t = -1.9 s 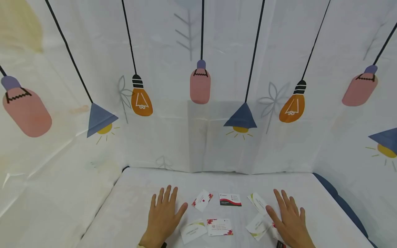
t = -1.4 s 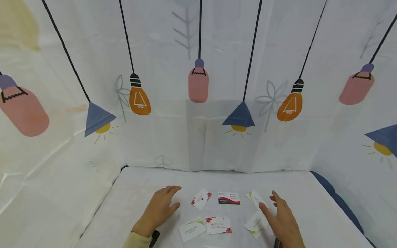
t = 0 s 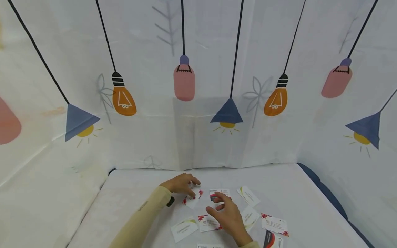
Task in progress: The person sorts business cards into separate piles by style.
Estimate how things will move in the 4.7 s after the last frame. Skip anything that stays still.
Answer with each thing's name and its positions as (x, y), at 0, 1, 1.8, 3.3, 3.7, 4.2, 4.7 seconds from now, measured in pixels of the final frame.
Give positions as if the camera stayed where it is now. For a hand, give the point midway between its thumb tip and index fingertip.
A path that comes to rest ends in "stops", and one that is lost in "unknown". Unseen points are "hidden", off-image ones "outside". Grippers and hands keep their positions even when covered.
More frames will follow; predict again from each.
white business card with red floral corners and red dot logo: (193, 198) (193, 197) (191, 200) (199, 193) (196, 188) (191, 188) (188, 195)
left hand: (198, 193) (197, 195) (195, 192) (193, 185) (189, 182) (184, 184) (180, 192)
right hand: (211, 204) (209, 200) (205, 203) (209, 195) (207, 188) (202, 187) (198, 193)

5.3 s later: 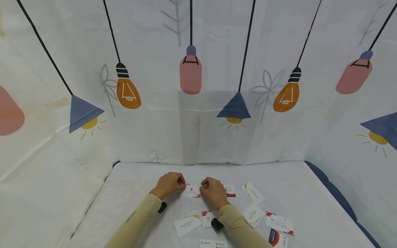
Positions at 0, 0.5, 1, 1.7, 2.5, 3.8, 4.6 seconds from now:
left hand: (184, 188) (183, 186) (188, 191) (191, 189) (212, 190) (217, 192) (216, 188)
right hand: (202, 190) (206, 185) (214, 186) (229, 188) (234, 192) (232, 192) (230, 192)

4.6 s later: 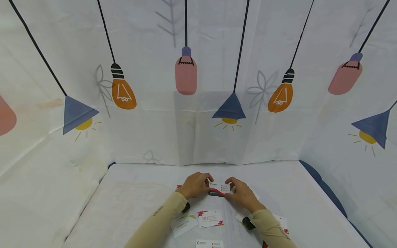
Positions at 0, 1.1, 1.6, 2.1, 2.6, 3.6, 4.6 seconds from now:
left hand: (212, 188) (206, 193) (206, 192) (208, 191) (211, 196) (205, 213) (203, 223)
right hand: (226, 192) (221, 195) (221, 195) (222, 194) (220, 197) (218, 212) (219, 220)

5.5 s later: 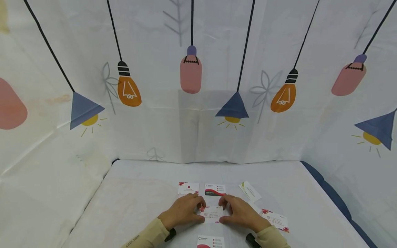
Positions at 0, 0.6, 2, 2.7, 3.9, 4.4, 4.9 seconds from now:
white business card with red floral corners and text: (212, 214) (211, 212) (206, 203) (198, 195) (188, 184) stops
left hand: (205, 217) (204, 213) (200, 203) (191, 194) (182, 183) (182, 186) (181, 186)
right hand: (220, 216) (220, 214) (215, 206) (206, 198) (197, 185) stops

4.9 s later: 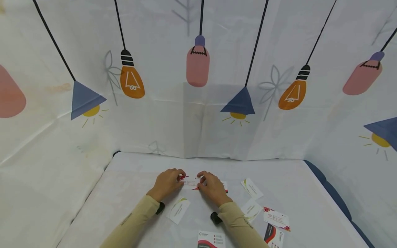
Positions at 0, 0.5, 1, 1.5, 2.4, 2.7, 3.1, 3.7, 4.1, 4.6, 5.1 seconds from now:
left hand: (183, 182) (183, 183) (183, 182) (191, 188) (219, 195) (231, 197) (241, 199) (256, 203) (263, 208) (267, 212) (268, 214)
right hand: (198, 183) (198, 184) (199, 184) (204, 188) (230, 198) (243, 201) (259, 203) (281, 213) (287, 219) (287, 222) (287, 223)

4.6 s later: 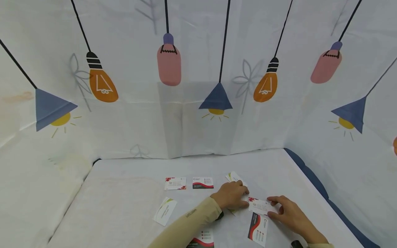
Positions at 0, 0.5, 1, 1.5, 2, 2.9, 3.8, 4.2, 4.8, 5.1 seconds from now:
white business card with red floral corners and text: (260, 207) (260, 206) (260, 207) (261, 206) (262, 204) (249, 192) (220, 183) (205, 181) (184, 179) (178, 180)
left hand: (250, 203) (251, 204) (250, 204) (252, 201) (255, 199) (242, 188) (213, 179) (198, 177) (175, 176) (170, 178)
right hand: (269, 210) (269, 211) (269, 211) (270, 210) (271, 208) (259, 195) (229, 183) (213, 180) (190, 178) (185, 180)

